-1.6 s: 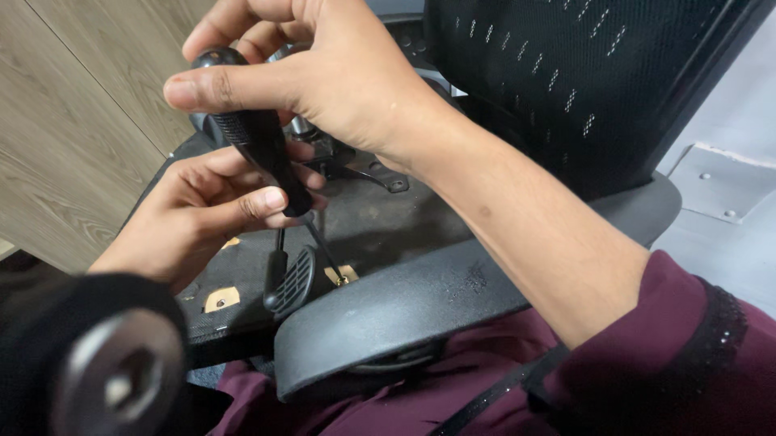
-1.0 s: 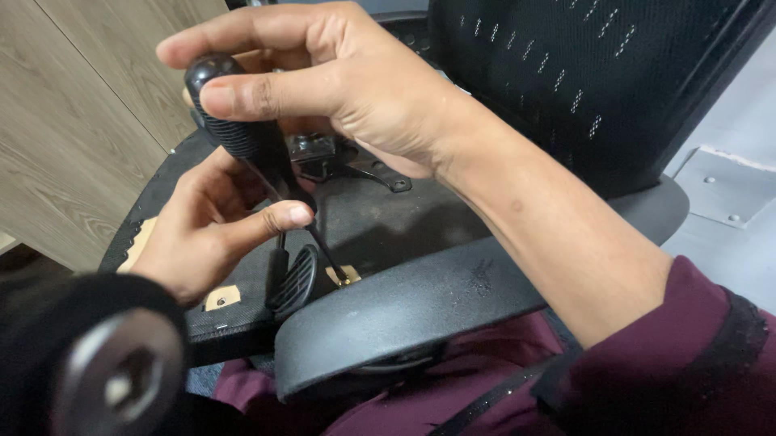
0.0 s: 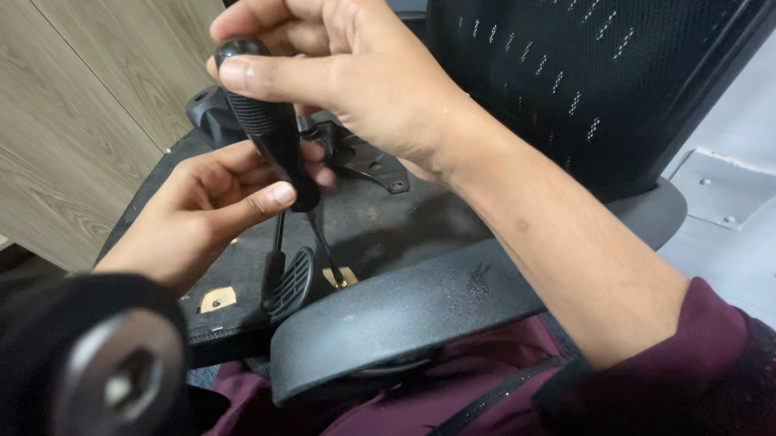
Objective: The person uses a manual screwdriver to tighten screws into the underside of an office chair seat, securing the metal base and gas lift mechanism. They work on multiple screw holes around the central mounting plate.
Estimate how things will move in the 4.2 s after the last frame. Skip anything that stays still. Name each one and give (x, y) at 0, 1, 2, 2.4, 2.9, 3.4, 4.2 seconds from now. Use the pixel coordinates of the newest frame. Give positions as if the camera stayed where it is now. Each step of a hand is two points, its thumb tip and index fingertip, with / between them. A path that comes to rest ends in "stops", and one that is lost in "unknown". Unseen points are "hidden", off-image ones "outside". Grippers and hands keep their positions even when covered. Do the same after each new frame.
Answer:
left hand: (293, 196)/(319, 156) (293, 198)/(311, 172) (314, 196)/(305, 167) (295, 194)/(322, 161) (311, 206)/(310, 147) (309, 204)/(305, 157) (321, 200)/(309, 142)
right hand: (232, 71)/(221, 36) (207, 90)/(198, 66) (212, 82)/(220, 65) (259, 65)/(224, 56) (231, 81)/(234, 60) (220, 88)/(220, 58) (223, 61)/(200, 46)

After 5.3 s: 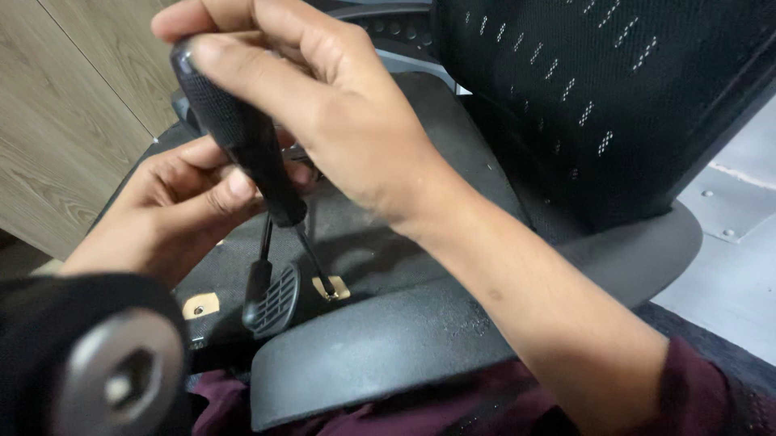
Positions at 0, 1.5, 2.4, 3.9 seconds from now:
black-handled screwdriver: (257, 155) (260, 177) (241, 166) (274, 156)
left hand: (244, 177)/(289, 154) (277, 227)/(281, 211) (285, 260)/(300, 225) (303, 217)/(313, 174)
right hand: (211, 57)/(185, 50) (183, 95)/(169, 68) (183, 150)/(145, 61) (298, 175)/(281, 102)

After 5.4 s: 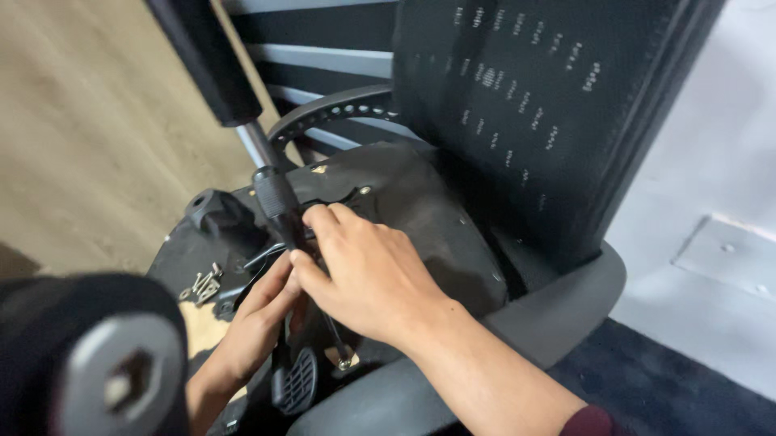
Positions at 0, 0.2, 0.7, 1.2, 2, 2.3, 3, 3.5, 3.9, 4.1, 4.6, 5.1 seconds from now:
black-handled screwdriver: (296, 240) (294, 232) (292, 228) (303, 245) (287, 249) (290, 241) (356, 223) (363, 210) (368, 218) stops
black chair seat with gas lift: (321, 266) (321, 266) (321, 266) (321, 266) (297, 279) (288, 278) (282, 280) stops
left hand: (301, 275)/(319, 263) (304, 262)/(322, 254) (305, 257)/(326, 251) (316, 279)/(340, 263) (293, 323)/(303, 315) (310, 319)/(318, 309) (359, 256)/(381, 231) (362, 222)/(385, 201) (380, 238)/(390, 214) (378, 238)/(380, 231) (380, 246)/(401, 206) (393, 255)/(402, 232)
right hand: (298, 256)/(316, 228) (303, 263)/(320, 242) (304, 273)/(323, 249) (253, 213)/(274, 173) (251, 207)/(257, 174) (269, 198)/(261, 162) (323, 178)/(333, 147) (319, 167)/(333, 135) (327, 170)/(339, 139) (328, 168)/(335, 140) (319, 161)/(324, 137) (330, 168)/(330, 146)

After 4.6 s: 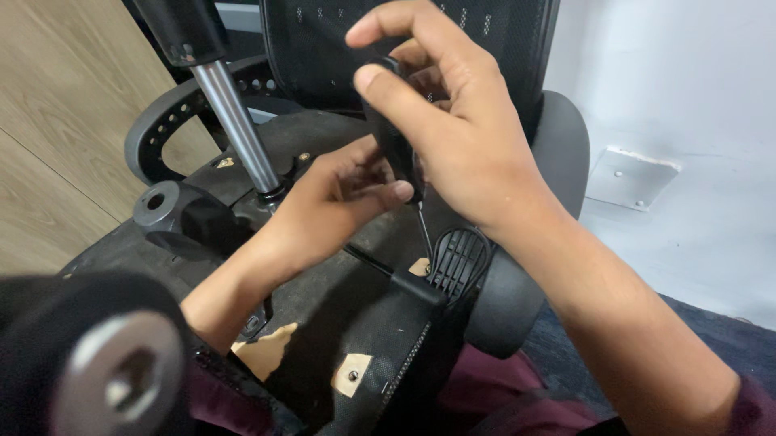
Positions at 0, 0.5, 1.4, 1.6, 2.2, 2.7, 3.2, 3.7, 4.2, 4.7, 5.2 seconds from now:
black-handled screwdriver: (398, 155) (397, 160) (424, 121) (441, 109) (438, 118) (417, 132) (418, 149) (416, 152) (413, 157) (409, 154) (419, 132)
small brass screw: (428, 270) hidden hidden hidden (417, 263) (417, 264) (419, 269) (422, 271) (409, 260) stops
black chair seat with gas lift: (309, 254) (309, 254) (309, 254) (309, 254) (309, 254) (309, 254) (309, 254) (309, 254) (310, 254) (302, 255) (272, 254)
left hand: (415, 193)/(423, 147) (426, 203)/(421, 180) (408, 279)/(421, 267) (414, 270)/(417, 259) (418, 245)/(413, 245) (407, 268)/(417, 260) (407, 269)/(415, 263) (410, 270)/(417, 261) (375, 263)/(372, 248) (368, 254)/(361, 241) (379, 241)/(358, 219)
right hand: (362, 78)/(358, 51) (373, 89)/(360, 66) (409, 8)/(414, 1) (443, 10)/(443, 6) (426, 21)/outside (388, 42)/(410, 11) (390, 59)/(414, 26) (386, 61)/(400, 34) (376, 89)/(390, 48) (387, 89)/(380, 43) (405, 60)/(403, 16)

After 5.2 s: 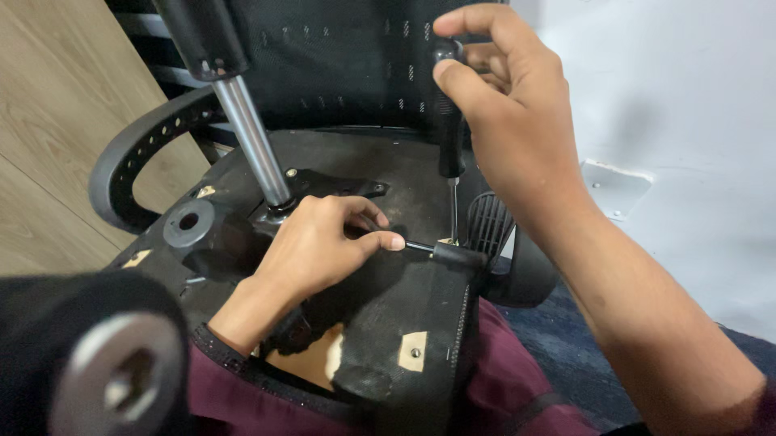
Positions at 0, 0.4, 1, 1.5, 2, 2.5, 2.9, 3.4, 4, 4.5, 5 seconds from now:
black-handled screwdriver: (451, 139) (451, 144) (435, 150) (431, 142) (432, 121) (425, 135) (445, 131) (441, 134) (440, 151) stops
left hand: (401, 244)/(376, 224) (403, 240)/(380, 233) (413, 185)/(415, 154) (445, 173)/(432, 170) (425, 183)/(435, 156) (419, 188)/(427, 168) (433, 184)/(442, 149) (429, 191)/(433, 163) (424, 182)/(437, 152) (429, 186)/(437, 155) (437, 185)/(432, 152)
right hand: (443, 75)/(441, 36) (422, 81)/(442, 46) (409, 95)/(433, 54) (405, 91)/(415, 54) (401, 92)/(417, 50) (410, 132)/(419, 76) (444, 122)/(441, 72) (430, 131)/(430, 84) (433, 117)/(429, 55) (441, 118)/(420, 61) (452, 116)/(426, 68)

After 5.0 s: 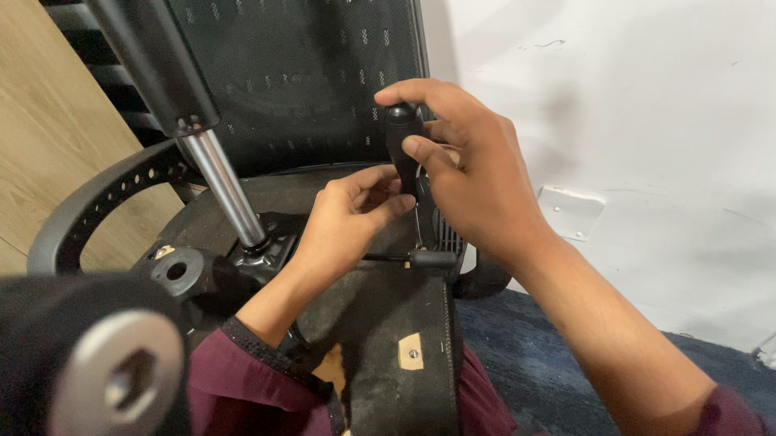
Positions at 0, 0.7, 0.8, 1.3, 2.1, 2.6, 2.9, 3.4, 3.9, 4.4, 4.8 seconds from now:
black-handled screwdriver: (409, 170) (409, 174) (407, 169) (405, 171) (409, 178) (408, 180) (411, 176) (406, 173) (415, 160) (449, 134) (420, 165)
small brass screw: (421, 247) (421, 247) (421, 247) (421, 247) (421, 247) (421, 247) (421, 247) (421, 247) (410, 250) (409, 216) (362, 239)
left hand: (409, 203)/(403, 174) (415, 207)/(400, 205) (416, 201)/(415, 187) (412, 204)/(420, 177) (416, 214)/(410, 188) (419, 215)/(408, 192) (418, 212)/(413, 191) (417, 218)/(409, 196) (405, 259)/(411, 241) (407, 224)/(405, 216) (365, 247)/(365, 218)
right hand: (412, 140)/(383, 101) (384, 148)/(386, 94) (394, 141)/(392, 80) (389, 142)/(391, 90) (382, 146)/(382, 111) (385, 148)/(377, 103) (375, 144)/(378, 101) (373, 149)/(370, 106) (415, 130)/(408, 76) (462, 96)/(481, 46) (446, 103)/(495, 76)

